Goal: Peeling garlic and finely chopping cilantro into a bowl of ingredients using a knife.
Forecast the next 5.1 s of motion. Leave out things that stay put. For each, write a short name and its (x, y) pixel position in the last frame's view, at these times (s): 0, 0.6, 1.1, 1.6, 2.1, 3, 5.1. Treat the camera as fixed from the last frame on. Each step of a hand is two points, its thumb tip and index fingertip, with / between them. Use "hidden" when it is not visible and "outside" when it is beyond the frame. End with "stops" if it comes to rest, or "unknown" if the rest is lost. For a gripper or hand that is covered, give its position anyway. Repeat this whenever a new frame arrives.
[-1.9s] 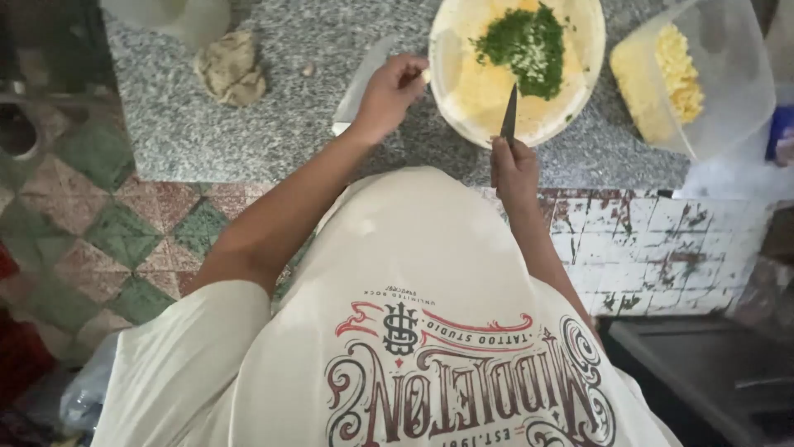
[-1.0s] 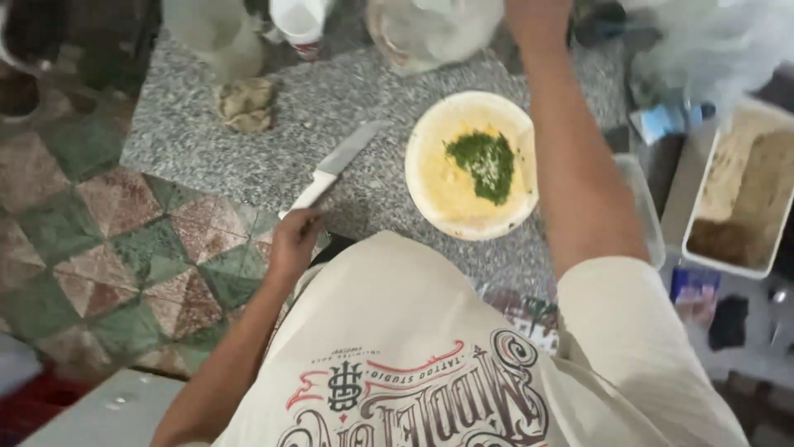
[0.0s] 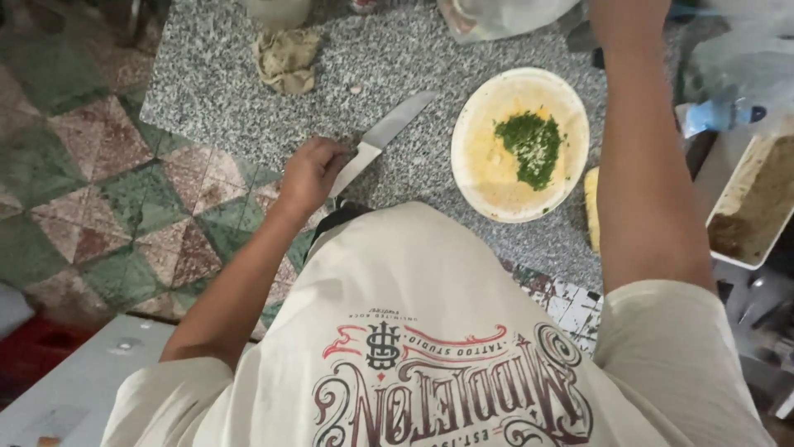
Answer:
small black-handled knife: hidden (448, 120) (503, 106) (545, 220) (516, 252) (543, 258) (503, 239)
left hand: (342, 156)/(346, 150) (352, 155)/(351, 153) (462, 90)/(506, 85) (447, 82)/(451, 91) (481, 130)/(476, 133) (426, 116)/(442, 109) (343, 20)/(377, 3)

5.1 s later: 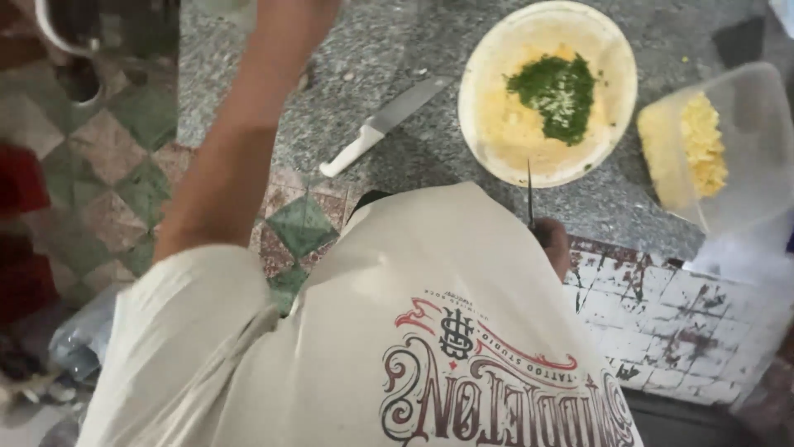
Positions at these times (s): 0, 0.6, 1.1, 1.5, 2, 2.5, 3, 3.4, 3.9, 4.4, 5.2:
small black-handled knife: (531, 205) (528, 191) (558, 200) (552, 206) (538, 171) (536, 163) (531, 167) (532, 164) (533, 171) (534, 169) (529, 174)
peeled garlic clove: (511, 118) (511, 118) (505, 126) (500, 131) stops
crumpled beige rag: hidden (277, 64) (295, 75) stops
left hand: (300, 8)/outside (273, 80)/(269, 91) (487, 120)/(514, 115) (493, 135)/(500, 129) (499, 140)/(506, 131) stops
right hand: (516, 235)/(534, 222) (523, 225)/(532, 212) (554, 231)/(561, 219) (556, 236)/(559, 216) (554, 201)/(549, 178) (550, 190)/(544, 169) (546, 198)/(537, 169) (552, 197)/(541, 172) (544, 199)/(540, 170) (545, 198)/(546, 177) (544, 207)/(539, 185)

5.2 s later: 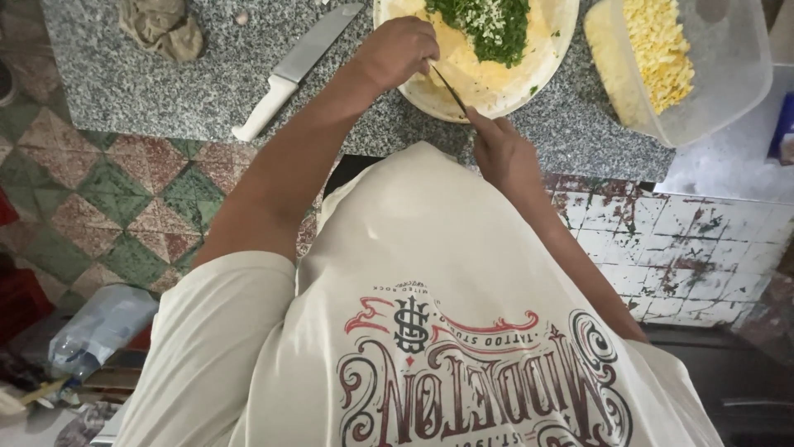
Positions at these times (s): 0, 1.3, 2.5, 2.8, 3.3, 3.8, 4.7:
small black-handled knife: (459, 102) (454, 98) (473, 88) (468, 87) (473, 96) (465, 87) (463, 91)
right hand: (483, 139)/(471, 112) (474, 139)/(462, 105) (495, 125)/(484, 96) (491, 120)/(479, 93) (497, 130)/(484, 104) (487, 120)/(474, 93) (486, 124)/(473, 97)

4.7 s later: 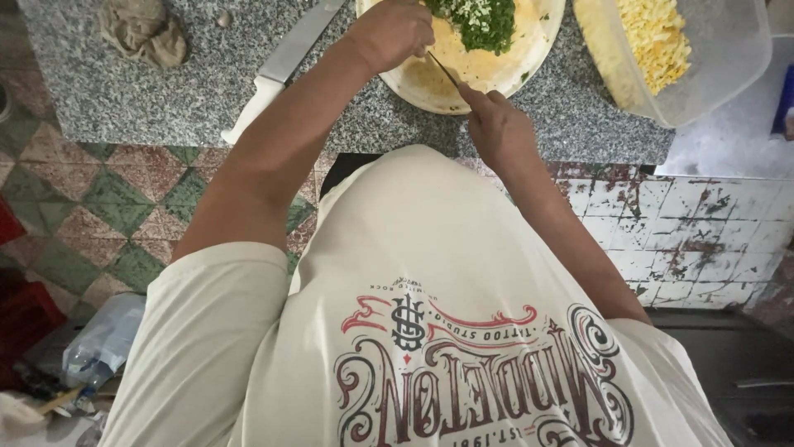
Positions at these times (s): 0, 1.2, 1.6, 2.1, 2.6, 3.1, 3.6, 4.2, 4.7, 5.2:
small black-handled knife: (453, 81) (458, 94) (472, 97) (458, 78) (455, 84) (457, 86) (455, 81) stops
left hand: (422, 56)/(419, 53) (419, 54)/(423, 52) (425, 46)/(425, 49) (427, 47)/(430, 54) (427, 44)/(428, 55) (430, 45)/(431, 53) stops
right hand: (478, 114)/(463, 86) (480, 131)/(471, 102) (481, 137)/(480, 99) (465, 121)/(465, 79) (463, 124)/(462, 88) (463, 129)/(463, 89) (463, 124)/(462, 83) stops

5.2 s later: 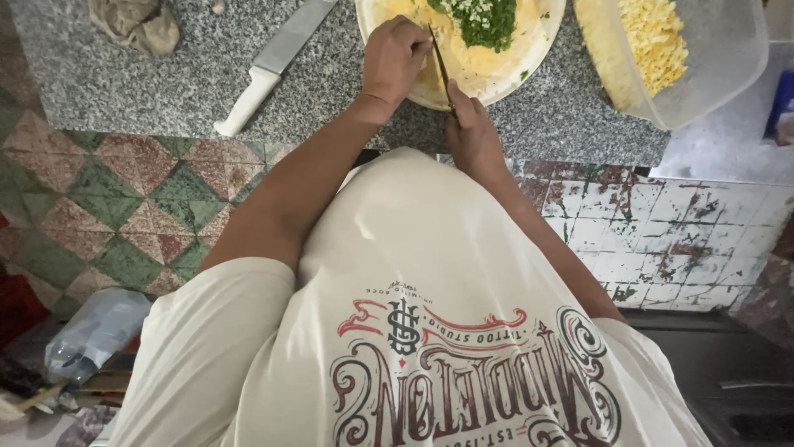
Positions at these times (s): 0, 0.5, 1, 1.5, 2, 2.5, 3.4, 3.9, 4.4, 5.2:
right hand: (453, 119)/(452, 81) (451, 123)/(451, 82) (447, 113)/(445, 76) (448, 118)/(447, 81) (449, 116)/(448, 77) (449, 122)/(447, 81) (446, 121)/(445, 83) (445, 115)/(441, 78) (445, 121)/(444, 82) (476, 113)/(457, 85)

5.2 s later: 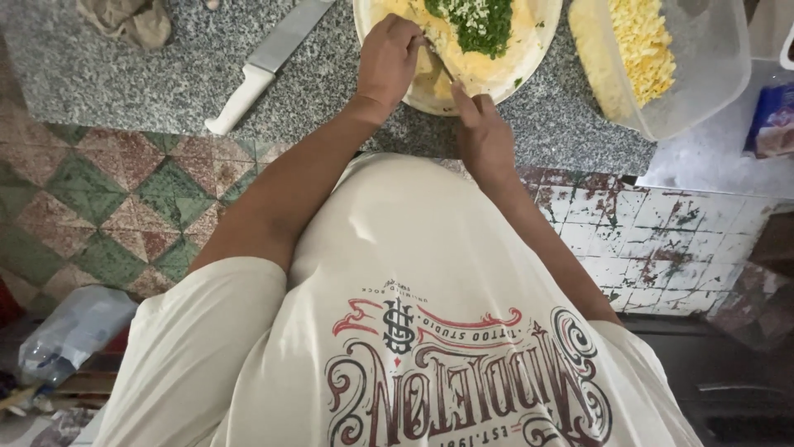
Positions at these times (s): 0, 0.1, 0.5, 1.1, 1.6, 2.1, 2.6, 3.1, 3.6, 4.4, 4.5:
small black-handled knife: (448, 75) (457, 59) (482, 34) (475, 59) (458, 61) (491, 48) (520, 53) (510, 74) (494, 74) (479, 98) (461, 115)
left hand: (418, 36)/(422, 42) (411, 35)/(418, 44) (410, 44)/(419, 35) (397, 35)/(413, 20) (403, 45)/(426, 12) (401, 37)/(427, 16) (432, 28)/outside (469, 91)/(520, 21) (481, 18)/(482, 4) (365, 50)/(368, 31) (290, 41)/(298, 24)
right hand: (471, 117)/(454, 88) (475, 105)/(465, 69) (484, 81)/(485, 48) (485, 99)/(479, 60) (477, 101)/(466, 74) (497, 80)/(498, 51) (532, 94)/(525, 69) (518, 105)/(511, 84) (498, 113)/(497, 84) (486, 141)/(493, 116) (469, 155)/(472, 132)

